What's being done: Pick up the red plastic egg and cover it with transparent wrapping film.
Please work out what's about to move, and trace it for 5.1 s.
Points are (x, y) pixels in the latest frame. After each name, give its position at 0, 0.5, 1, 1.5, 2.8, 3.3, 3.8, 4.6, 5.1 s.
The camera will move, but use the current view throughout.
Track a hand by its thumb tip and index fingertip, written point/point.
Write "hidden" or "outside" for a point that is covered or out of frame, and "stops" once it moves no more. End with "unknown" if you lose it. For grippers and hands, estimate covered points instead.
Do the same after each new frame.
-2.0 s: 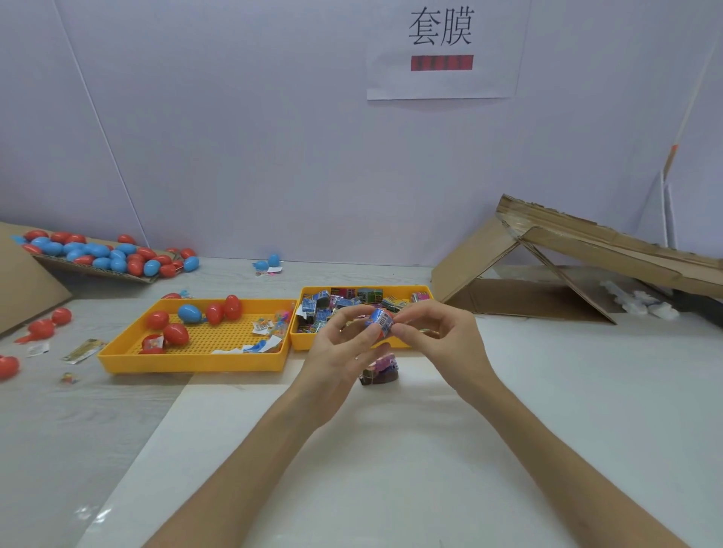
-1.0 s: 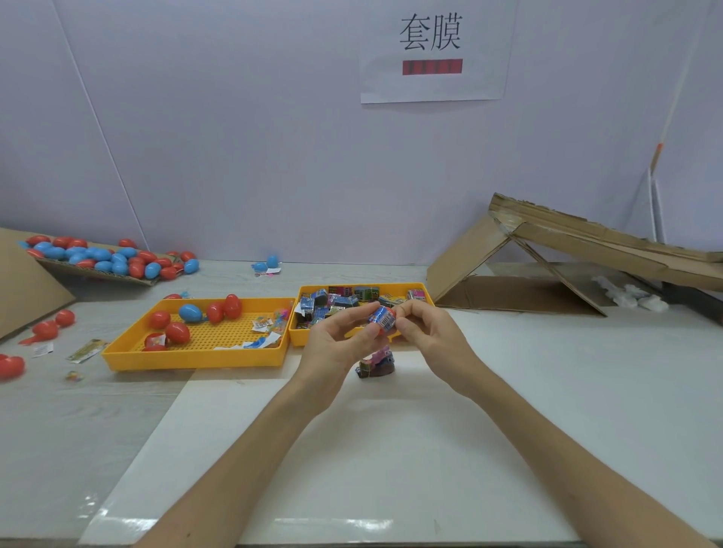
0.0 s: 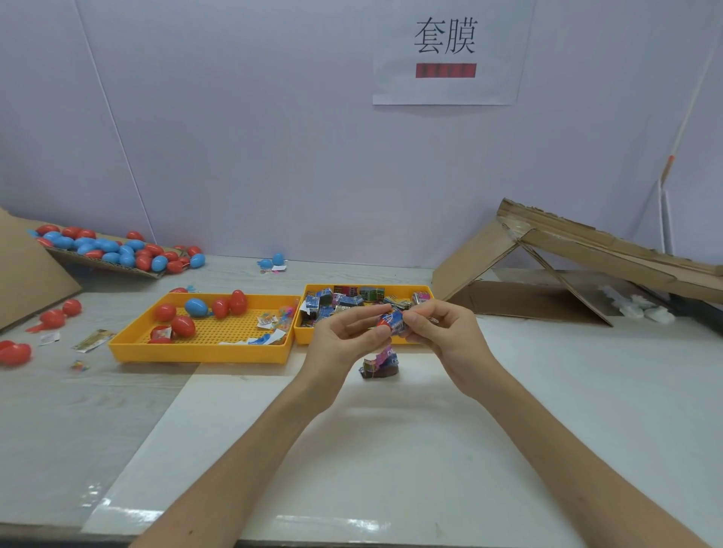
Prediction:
red plastic egg with blue film sleeve: (394, 322) (389, 319) (390, 327) (394, 328) (383, 325) (385, 332) (386, 331) (511, 189) (701, 264)
left hand: (386, 326)/(389, 306) (380, 318)/(385, 305) (382, 315)/(393, 307) (380, 317)/(391, 315) (369, 310)/(387, 312) (370, 317)/(386, 322) (370, 315)/(381, 318) (386, 365)/(397, 350) (381, 369)/(390, 327)
right hand: (405, 316)/(401, 319) (400, 312)/(396, 308) (403, 322)/(400, 323) (406, 311)/(398, 322) (388, 330)/(386, 307) (391, 339)/(399, 328) (387, 334)/(386, 303) (499, 206)/(484, 212) (409, 358)/(391, 343)

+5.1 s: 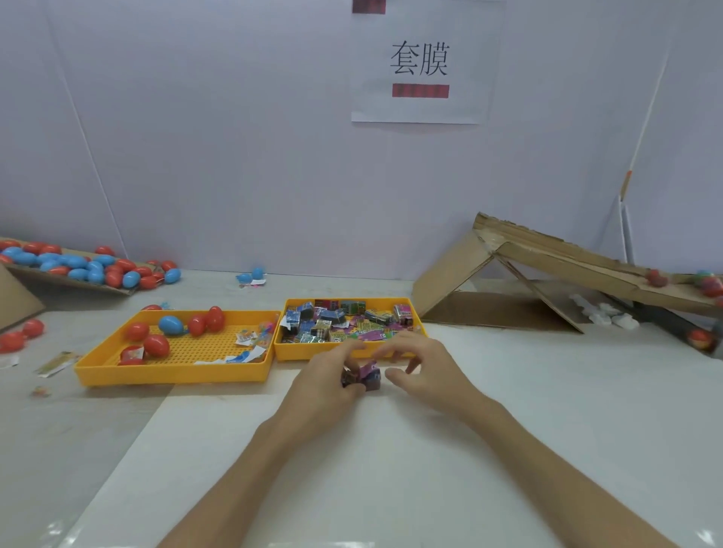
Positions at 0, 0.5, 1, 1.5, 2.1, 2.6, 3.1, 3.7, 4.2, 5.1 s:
red plastic egg: (214, 320) (214, 320) (214, 320) (214, 320) (255, 305) (295, 290) (352, 356) (343, 353) (346, 357) (353, 372)
pink film sleeve: (368, 369) (368, 378) (388, 381) (395, 358) (405, 346) (396, 340) (383, 347) (377, 345) (378, 341) (372, 345)
left hand: (363, 384)/(371, 342) (365, 386)/(371, 347) (358, 383)/(364, 350) (336, 341)/(340, 334) (214, 319)/(214, 301) (305, 290)/(310, 280) (388, 363)/(382, 335) (384, 348)/(376, 332) (386, 346)/(378, 339) (386, 351)/(387, 347)
right hand: (390, 372)/(373, 358) (377, 377)/(376, 380) (391, 375)/(394, 379) (408, 352)/(394, 348) (406, 355)/(394, 340) (400, 348)/(396, 320) (389, 351)/(382, 337) (384, 346)/(384, 340) (388, 341)/(387, 338) (380, 357)/(375, 336)

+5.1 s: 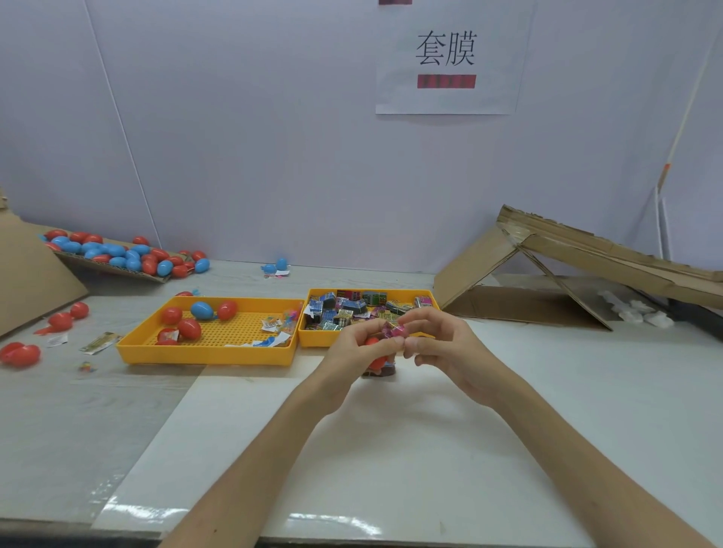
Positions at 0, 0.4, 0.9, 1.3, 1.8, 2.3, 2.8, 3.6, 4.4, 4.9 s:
red plastic egg: (376, 356) (375, 357) (374, 360) (381, 360) (382, 362) (380, 367) (383, 364) (378, 353) (403, 390) (374, 350)
pink film sleeve: (394, 332) (400, 326) (406, 331) (411, 337) (415, 333) (411, 333) (408, 329) (408, 327) (421, 323) (420, 321)
left hand: (409, 339)/(409, 335) (413, 335)/(409, 333) (404, 344)/(396, 343) (414, 341)/(407, 353) (416, 341)/(413, 346) (411, 340)/(415, 345) (410, 346)/(413, 357) (403, 340)/(415, 332) (416, 368)/(429, 330) (385, 330)/(400, 301)
right hand: (402, 344)/(398, 324) (408, 336)/(409, 323) (411, 334)/(416, 324) (414, 328)/(421, 325) (418, 330)/(421, 326) (404, 334)/(418, 333) (412, 324)/(418, 343) (417, 324)/(411, 320) (424, 319)/(419, 319) (429, 321)/(424, 318)

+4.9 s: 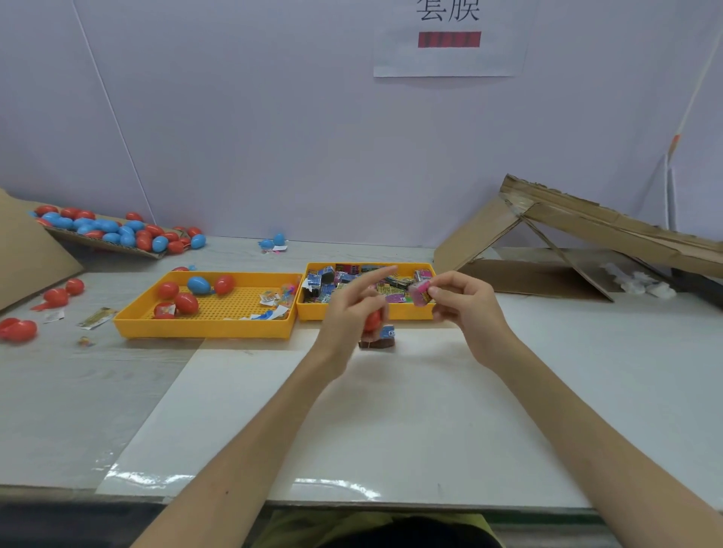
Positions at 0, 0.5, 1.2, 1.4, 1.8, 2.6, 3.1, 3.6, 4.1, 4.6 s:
red plastic egg: (373, 320) (386, 304) (383, 303) (385, 306) (386, 306) (394, 306) stops
pink film sleeve: (420, 293) (414, 293) (398, 295) (398, 297) (400, 295) (413, 302) (412, 298) stops
left hand: (384, 301)/(399, 271) (408, 304)/(399, 295) (395, 291)/(396, 287) (390, 294)/(396, 290) (391, 296)/(395, 291) (409, 317)/(404, 292) (407, 319)/(399, 287) (407, 320)/(405, 295) (407, 317)/(399, 290) (409, 313)/(397, 288)
right hand: (429, 293)/(424, 289) (420, 291)/(414, 287) (414, 302)/(400, 293) (417, 304)/(402, 292) (412, 296)/(412, 281) (412, 296)/(405, 298) (413, 295)/(406, 295) (407, 299)/(404, 301) (406, 302)/(408, 287) (406, 307)/(403, 287)

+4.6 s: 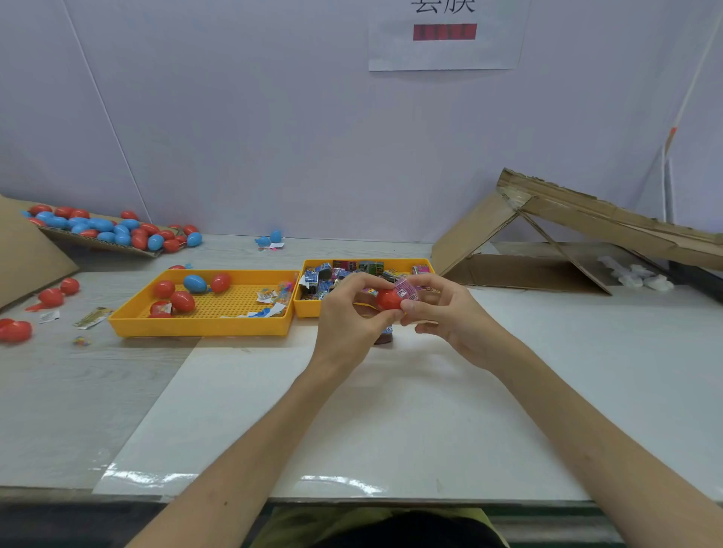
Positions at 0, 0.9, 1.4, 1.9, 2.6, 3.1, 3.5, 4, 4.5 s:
pink film sleeve: (406, 292) (402, 289) (394, 300) (389, 294) (391, 295) (390, 295) (394, 301) (400, 301) (403, 300)
left hand: (407, 309)/(394, 284) (391, 291)/(389, 285) (391, 286)/(394, 281) (385, 285)/(402, 284) (387, 293)/(399, 280) (388, 291)/(401, 278) (392, 294)/(398, 276) (395, 300)/(400, 280) (398, 302)/(400, 278)
right hand: (403, 303)/(400, 282) (400, 299)/(400, 287) (389, 312)/(389, 288) (392, 306)/(389, 283) (400, 295)/(394, 284) (393, 302)/(393, 286) (403, 291)/(396, 284) (408, 290)/(398, 282) (412, 287)/(403, 288)

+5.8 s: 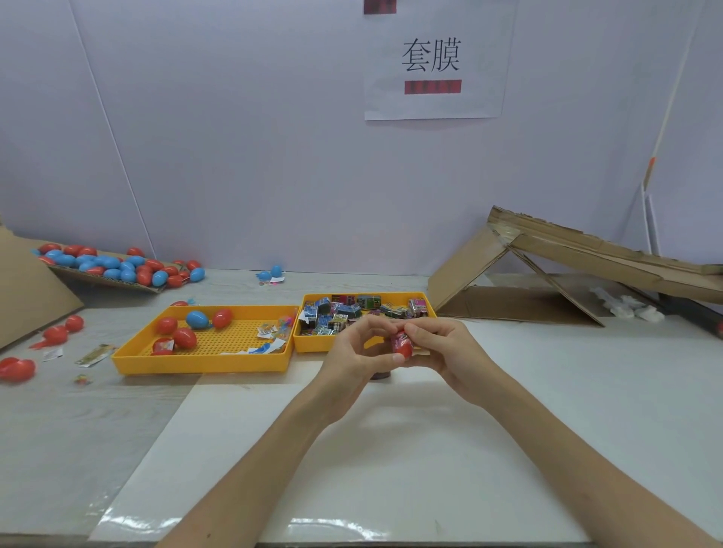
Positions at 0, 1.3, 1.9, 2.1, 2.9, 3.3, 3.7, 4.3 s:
red plastic egg: (403, 347) (396, 332) (392, 325) (394, 330) (391, 326) (396, 327) stops
pink film sleeve: (401, 343) (397, 333) (396, 322) (398, 328) (394, 326) (397, 327) stops
left hand: (406, 360)/(398, 335) (393, 337)/(397, 315) (385, 321)/(395, 305) (390, 322)/(399, 317) (382, 315)/(404, 308) (392, 325)/(406, 314) stops
right hand: (407, 325)/(388, 324) (406, 322)/(393, 314) (406, 321)/(395, 311) (409, 317)/(398, 314) (401, 325)/(392, 315) (405, 326)/(399, 324) (407, 323)/(399, 330) (403, 329)/(398, 318)

